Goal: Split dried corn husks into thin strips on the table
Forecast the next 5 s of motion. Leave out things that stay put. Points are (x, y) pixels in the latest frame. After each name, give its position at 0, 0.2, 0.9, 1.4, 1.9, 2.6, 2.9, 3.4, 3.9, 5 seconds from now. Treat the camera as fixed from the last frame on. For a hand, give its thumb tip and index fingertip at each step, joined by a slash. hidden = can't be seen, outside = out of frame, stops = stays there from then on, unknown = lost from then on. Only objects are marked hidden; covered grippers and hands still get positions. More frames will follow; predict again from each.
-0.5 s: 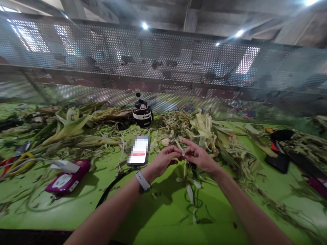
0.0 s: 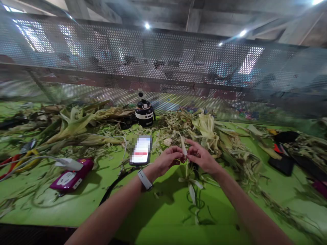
right hand: (187, 156)/(185, 141) (187, 156)/(184, 142) (189, 155)/(183, 155) (188, 154)/(185, 153) (189, 153)/(188, 145) (189, 153)/(188, 143) (189, 153)/(187, 143) (188, 153)/(188, 144) (189, 155)/(185, 154) (186, 152)/(187, 153)

